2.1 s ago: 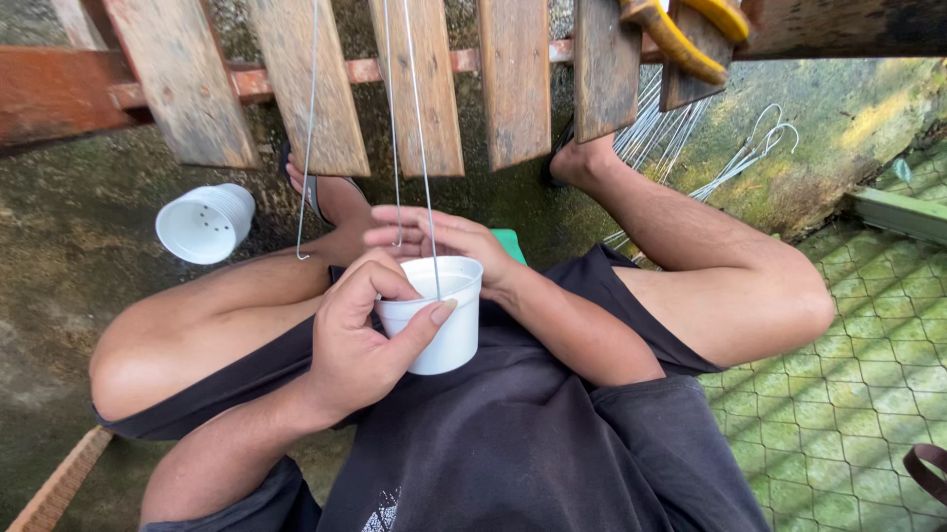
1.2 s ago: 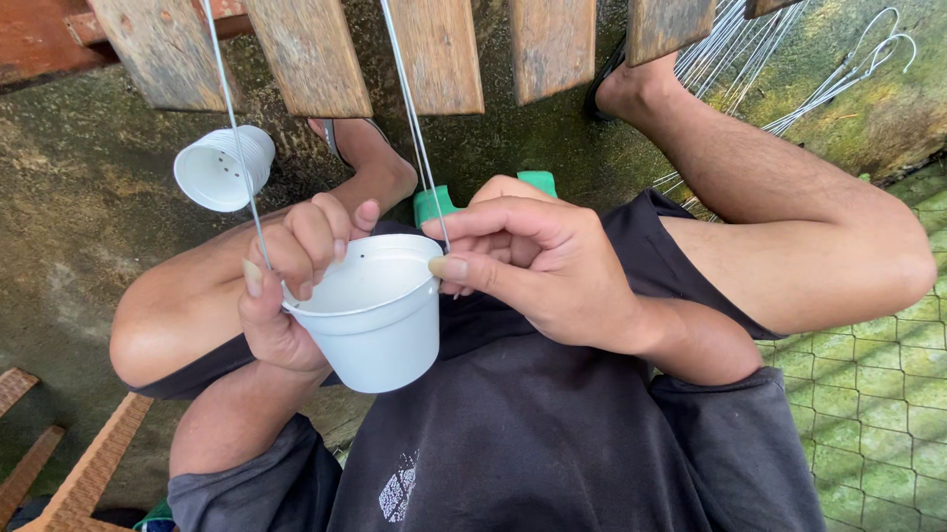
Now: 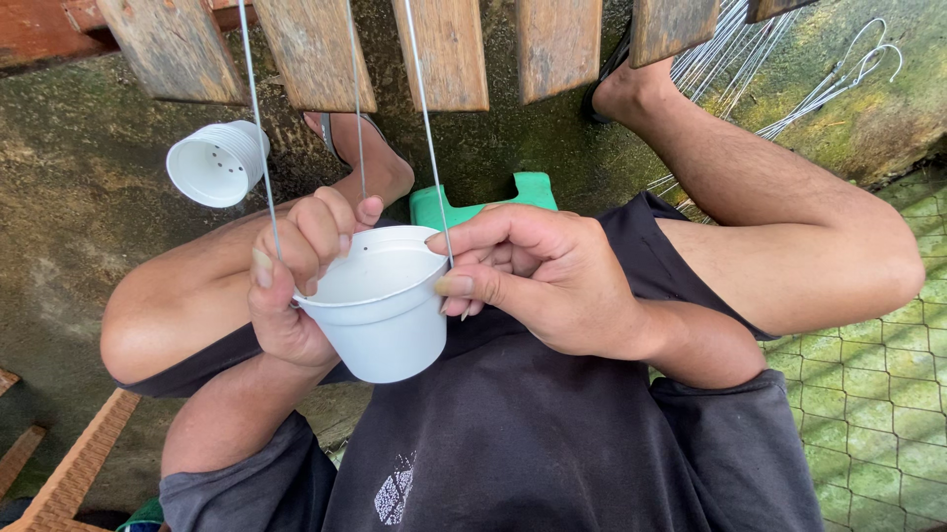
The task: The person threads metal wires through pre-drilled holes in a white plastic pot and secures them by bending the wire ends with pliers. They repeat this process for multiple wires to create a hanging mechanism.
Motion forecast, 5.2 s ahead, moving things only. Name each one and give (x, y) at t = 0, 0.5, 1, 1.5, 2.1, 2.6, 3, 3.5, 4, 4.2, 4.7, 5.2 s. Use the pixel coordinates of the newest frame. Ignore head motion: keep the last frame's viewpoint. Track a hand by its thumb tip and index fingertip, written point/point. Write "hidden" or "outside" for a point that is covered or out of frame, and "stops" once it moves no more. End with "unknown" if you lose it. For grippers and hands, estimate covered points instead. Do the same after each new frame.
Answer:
white plastic pot: (377, 304) (380, 303) (381, 304) (383, 306) (389, 307) (392, 314) (393, 315) (405, 316) (411, 283) (437, 265) (445, 261) (451, 262)
three-strand wire hanger: (426, 118) (432, 115) (439, 117) (443, 122) (447, 128) (454, 129) (460, 131) (450, 135) (462, 133) (468, 139) (484, 153) (475, 162)
left hand: (271, 273)/(307, 290) (283, 272)/(309, 293) (284, 267)/(312, 288) (290, 267)/(315, 286) (298, 268)/(323, 285) (295, 268)/(327, 293) (301, 269)/(329, 292) (321, 269)/(349, 299) (403, 317)/(366, 216) (484, 318)/(433, 253) (487, 332)/(444, 279) (490, 323)/(458, 290)
right hand: (466, 279)/(441, 245) (471, 274)/(446, 241) (472, 278)/(448, 244) (472, 276)/(449, 242) (460, 277)/(436, 272) (463, 292)/(440, 276) (469, 295)/(442, 278) (468, 289)/(451, 285) (468, 272)/(456, 263) (469, 271)/(463, 256) (490, 301)/(471, 255) (486, 301)/(469, 271)

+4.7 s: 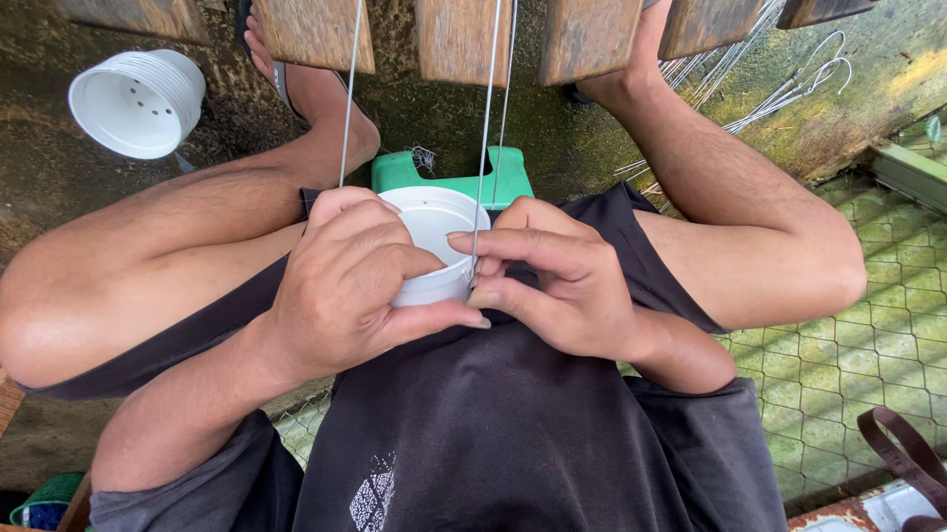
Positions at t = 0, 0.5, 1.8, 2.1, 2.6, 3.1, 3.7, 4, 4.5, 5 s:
white plastic pot: (434, 248) (439, 249) (443, 267) (443, 248) (449, 253) (452, 280) (447, 271) (456, 273) (457, 263) (458, 251)
three-strand wire hanger: (485, 130) (473, 139) (486, 159) (487, 162) (486, 170) (504, 164) (505, 158) (511, 159) (506, 159) (516, 172)
left hand: (475, 327)/(434, 269) (480, 317)/(448, 282) (460, 314)/(438, 290) (468, 337)/(452, 306) (480, 345)/(459, 317) (467, 318)/(451, 301) (461, 298)/(439, 286) (455, 298)/(441, 288) (464, 316)/(449, 299) (472, 349)/(459, 307)
right hand: (479, 293)/(463, 244) (473, 292)/(459, 259) (452, 330)/(477, 269) (462, 340)/(472, 286) (467, 330)/(470, 284) (486, 303)/(485, 276) (480, 289)/(488, 280) (484, 299)/(500, 290) (476, 305)/(491, 297) (476, 367)/(487, 293)

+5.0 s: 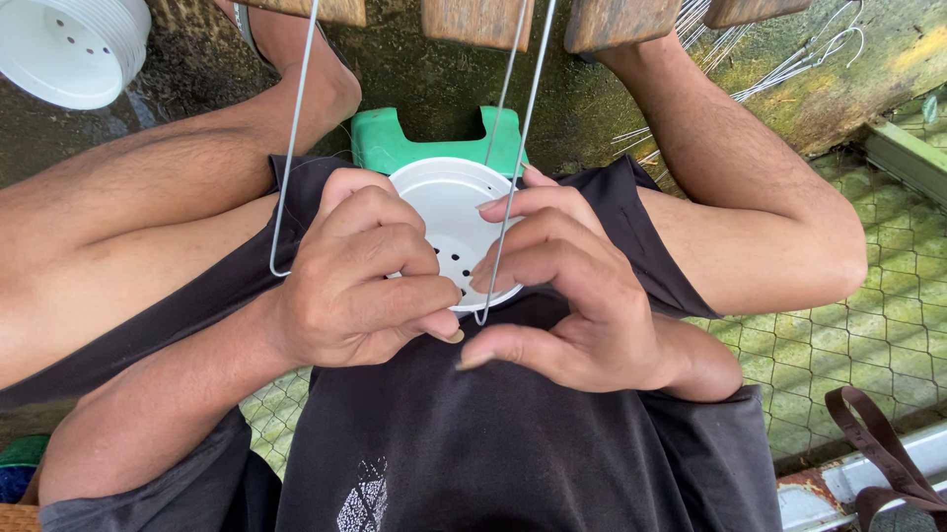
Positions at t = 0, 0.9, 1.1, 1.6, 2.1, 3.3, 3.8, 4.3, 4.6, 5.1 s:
white plastic pot: (451, 236) (448, 238) (446, 248) (465, 257) (515, 241) (541, 279) (541, 278) (537, 275) (524, 257) (523, 252)
three-strand wire hanger: (521, 148) (534, 151) (527, 143) (568, 105) (513, 66) (579, 141) (572, 134) (575, 131) (571, 131) (555, 120)
left hand: (464, 345)/(451, 298) (469, 350)/(453, 310) (471, 306)/(453, 288) (439, 512)/(379, 508) (446, 263)/(484, 228) (525, 313)/(533, 276) (518, 296)/(507, 251) (520, 291)/(513, 253) (519, 285)/(512, 246) (512, 300)/(505, 260)
right hand: (469, 366)/(483, 286) (467, 327)/(473, 289) (475, 313)/(479, 274) (525, 270)/(522, 241) (587, 224)/(565, 202) (547, 272)/(558, 251) (540, 269)/(556, 256) (540, 267)/(555, 253) (540, 284)/(560, 253) (526, 277)/(550, 254)

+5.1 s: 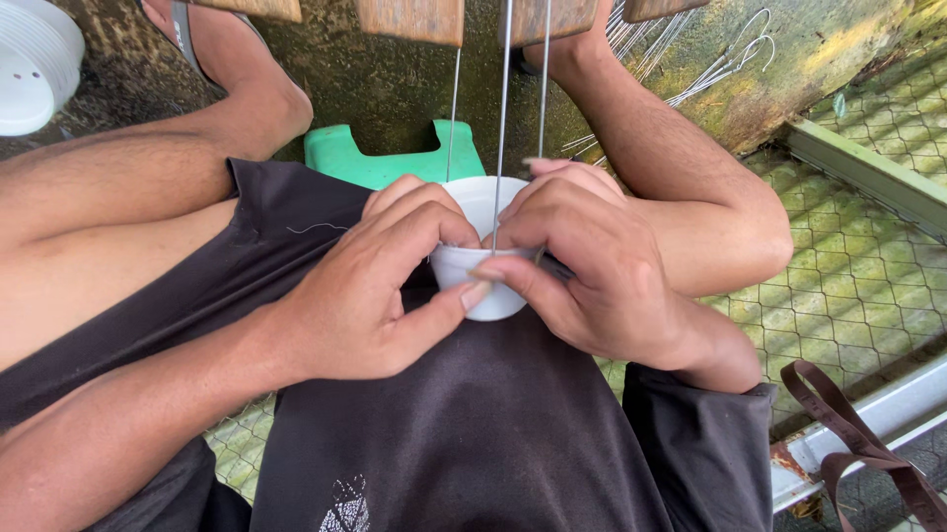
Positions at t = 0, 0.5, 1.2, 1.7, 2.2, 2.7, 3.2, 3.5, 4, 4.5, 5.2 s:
white plastic pot: (482, 248) (444, 273) (422, 262) (400, 190) (422, 161) (415, 261) (413, 241) (426, 242) (424, 245) (430, 160) (454, 95)
three-strand wire hanger: (502, 118) (448, 59) outside outside outside outside outside outside outside outside outside
left hand: (476, 296)/(466, 257) (404, 268)/(391, 270) (402, 284)/(403, 224) (372, 263)/(253, 107) (417, 284)/outside (107, 191)/(415, 45) (124, 134)/(384, 43) (131, 166)/(412, 26) (147, 181)/(431, 24) (413, 324)/outside (509, 244)/(369, 5)
right hand: (487, 272)/(509, 248) (487, 163)/(420, 128) (434, 148)/(404, 116) (492, 146)/(502, 95) (547, 195)/(601, 134) (639, 327)/(697, 250) (640, 352)/(697, 251) (620, 311)/(686, 220) (605, 269)/(662, 196) (606, 169)/(646, 91) (561, 139)/outside

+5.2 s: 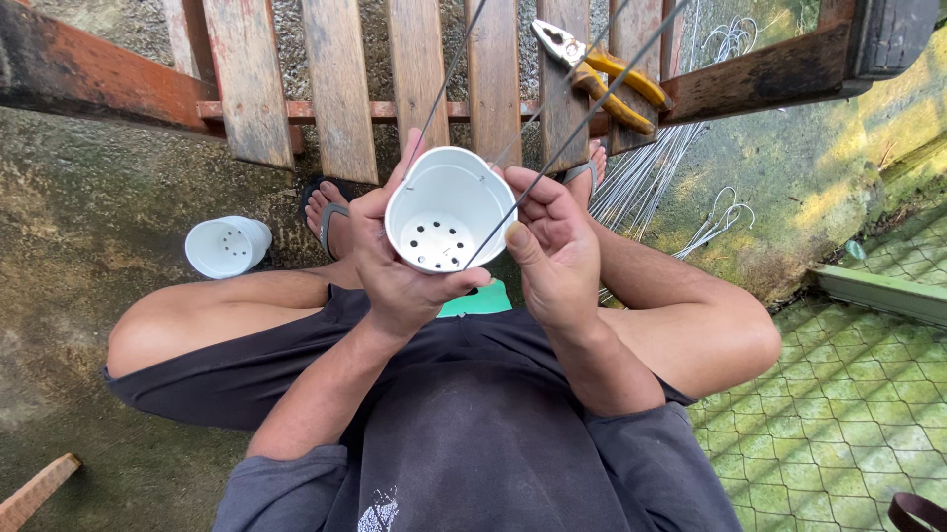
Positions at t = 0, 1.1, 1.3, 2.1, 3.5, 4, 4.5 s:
white plastic pot: (450, 211) (473, 221) (467, 220) (468, 244) (419, 217) (452, 238) (459, 249)
three-strand wire hanger: (599, 103) (562, 49) (543, 34) (669, 114) (424, 63) (672, 128) (627, 185)
yellow-handled pliers: (595, 71) (595, 71) (595, 71) (595, 71) (596, 69) (579, 137) (549, 154)
left hand: (484, 285)/(409, 176) (462, 316)/(453, 145) (476, 315)/(453, 145) (483, 313)/(458, 190) (455, 278)/(406, 176) (486, 300)/(434, 188) (494, 316)/(436, 194)
right hand: (511, 229)/(515, 171) (486, 294)/(496, 162) (482, 291)/(481, 159) (488, 168)/(467, 141) (588, 100)/(626, 53) (569, 190)/(579, 176) (580, 185)/(571, 158)

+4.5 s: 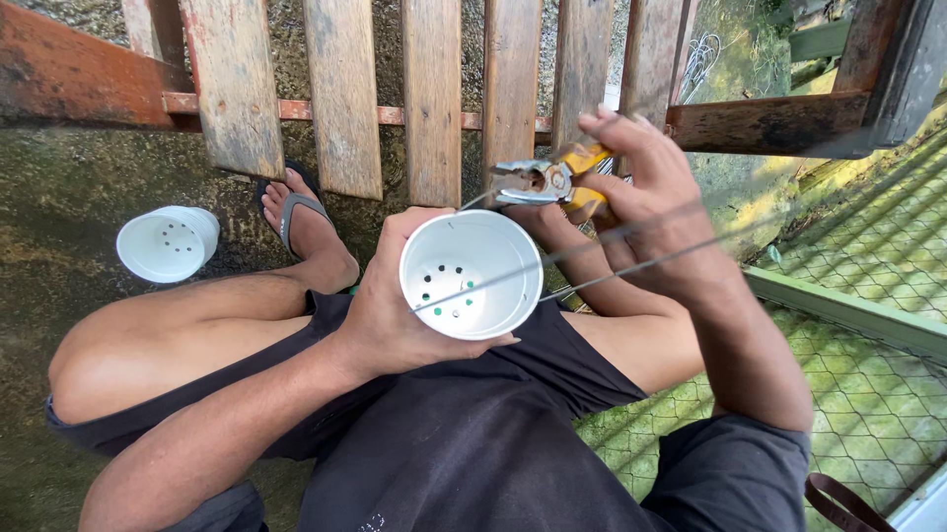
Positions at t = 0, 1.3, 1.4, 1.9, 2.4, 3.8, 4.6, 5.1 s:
white plastic pot: (471, 275) (499, 319) (499, 319) (498, 320) (502, 320) (478, 301) (486, 301) (487, 301)
three-strand wire hanger: (651, 225) (735, 283) (735, 282) (736, 295) (737, 281) (681, 198) (690, 235) (691, 238)
yellow-handled pliers: (570, 182) (574, 238) (574, 236) (572, 238) (574, 241) (541, 236) (552, 240) (552, 240)
left hand: (502, 344)/(450, 216) (527, 349)/(480, 258) (528, 351)/(481, 259) (528, 353)/(479, 259) (531, 371)/(480, 263) (509, 373)/(459, 247) (522, 370)/(469, 246) (522, 368)/(473, 247)
right hand: (589, 209)/(584, 182) (579, 211)/(575, 203) (578, 214)/(577, 207) (579, 213)/(580, 213) (594, 222)/(586, 211) (570, 248)/(569, 218) (582, 255)/(582, 229) (583, 261)/(582, 230)

